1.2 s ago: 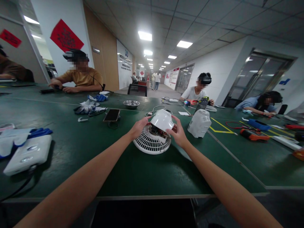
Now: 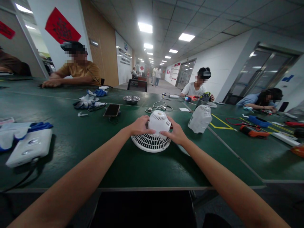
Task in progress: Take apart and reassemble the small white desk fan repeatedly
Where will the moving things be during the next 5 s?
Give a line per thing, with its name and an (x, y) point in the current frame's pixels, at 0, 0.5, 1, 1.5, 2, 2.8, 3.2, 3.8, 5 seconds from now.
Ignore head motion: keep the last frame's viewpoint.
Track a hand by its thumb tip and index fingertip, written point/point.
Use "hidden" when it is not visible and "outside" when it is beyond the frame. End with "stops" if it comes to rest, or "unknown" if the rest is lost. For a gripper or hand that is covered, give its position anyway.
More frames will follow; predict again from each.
white round fan grille with motor: (151, 138) (153, 137) (156, 138) (156, 138) (157, 137) (159, 121) (159, 125) (153, 123) (153, 122)
white vented motor cover: (159, 122) (160, 124) (160, 122) (160, 123) (162, 121) (169, 125) (172, 121) (181, 123) hidden
left hand: (154, 132)/(155, 121) (154, 129)/(155, 118) (157, 135)/(159, 111) (157, 135)/(158, 113) (160, 130)/(158, 111) (148, 114)/(148, 117) (149, 117)/(147, 119) (146, 118)/(143, 119) (145, 118)/(144, 119)
right hand: (162, 132)/(165, 115) (162, 134)/(167, 114) (165, 133)/(166, 115) (166, 133)/(164, 116) (164, 129)/(170, 111) (171, 121)/(166, 123) (173, 122)/(177, 115) (197, 119)/(209, 111) (192, 118)/(204, 115)

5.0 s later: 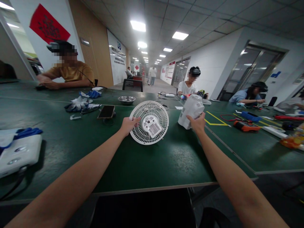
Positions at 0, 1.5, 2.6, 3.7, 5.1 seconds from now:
white round fan grille with motor: (149, 122) (149, 123) (152, 117) (148, 133) (147, 135)
white vented motor cover: (195, 106) (172, 118) (171, 117) (176, 115) (154, 120)
left hand: (141, 118)/(139, 119) (141, 118)/(139, 119) (131, 110)/(137, 115) (140, 119)/(140, 121) (143, 121)/(145, 119)
right hand: (187, 116)/(198, 113) (170, 124)/(178, 119) (165, 119)/(164, 116) (182, 116)/(179, 116) (159, 129)/(161, 114)

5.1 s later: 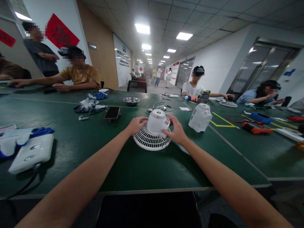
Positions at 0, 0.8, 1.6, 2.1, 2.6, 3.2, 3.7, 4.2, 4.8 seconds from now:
white round fan grille with motor: (152, 136) (152, 139) (152, 139) (156, 137) (157, 140) (157, 138) (156, 131) (155, 123) (155, 124)
white vented motor cover: (158, 122) (160, 123) (160, 123) (161, 123) (160, 123) (162, 122) (165, 118) (167, 126) (181, 120)
left hand: (147, 122)/(149, 120) (155, 130)/(152, 124) (155, 131)/(152, 123) (154, 129)/(155, 116) (159, 135)/(157, 110) (160, 133)/(157, 110) (143, 115)/(145, 117) (146, 116)/(146, 118) (147, 119)/(145, 120)

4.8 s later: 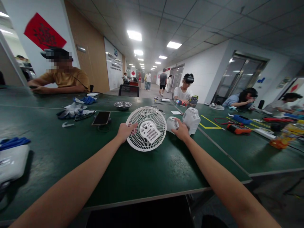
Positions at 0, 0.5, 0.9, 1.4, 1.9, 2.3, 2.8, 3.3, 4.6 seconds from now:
white vented motor cover: hidden hidden hidden hidden (198, 112) (199, 111) (182, 110) (166, 125) (162, 122)
stack of white motor covers: (191, 120) (191, 120) (192, 113) (180, 116) (194, 118) (195, 118) (191, 121) stops
right hand: (172, 129)/(175, 119) (187, 124)/(197, 119) (186, 119)/(195, 119) (178, 120)/(186, 119) (192, 119)/(202, 117) (195, 118)/(205, 114) (182, 119)/(191, 112) (164, 132)/(171, 128) (158, 132)/(161, 126)

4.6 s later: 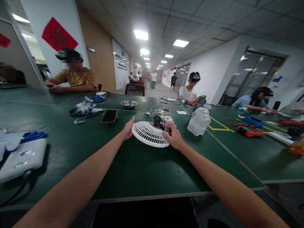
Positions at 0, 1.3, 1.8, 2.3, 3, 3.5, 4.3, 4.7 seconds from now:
white round fan grille with motor: (151, 133) (150, 136) (150, 139) (150, 140) (149, 143) (149, 143) (154, 144) (154, 144)
white vented motor cover: (169, 122) (170, 119) (159, 121) (157, 125) (156, 127) stops
right hand: (164, 132)/(167, 126) (177, 120)/(173, 120) (163, 131)/(168, 114) (162, 135)/(163, 117) (159, 136)/(163, 117) (160, 136)/(163, 119) (163, 140)/(162, 119) (163, 140)/(161, 120)

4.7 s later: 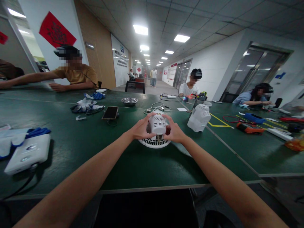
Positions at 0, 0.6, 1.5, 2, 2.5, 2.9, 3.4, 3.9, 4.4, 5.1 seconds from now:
white round fan grille with motor: (155, 139) (156, 136) (157, 119) (155, 124) stops
white vented motor cover: (158, 124) (160, 121) (168, 117) (167, 125) (181, 117) (182, 123) (182, 123) (182, 123) hidden hidden
stack of white motor covers: (199, 118) (199, 118) (199, 118) (199, 118) (199, 118) (199, 118) (199, 116) (187, 111) (200, 115) (202, 115)
left hand: (155, 135)/(156, 113) (157, 131)/(155, 112) (143, 114)/(144, 114) (147, 119)/(145, 120) stops
right hand: (163, 136)/(162, 115) (162, 130)/(168, 112) (171, 119)/(166, 120) (165, 123)/(161, 126) (178, 124)/(183, 114) (187, 118)/(191, 111) (193, 122)/(205, 118) (184, 117)/(196, 112) (197, 117)/(209, 115) (203, 114)/(214, 110)

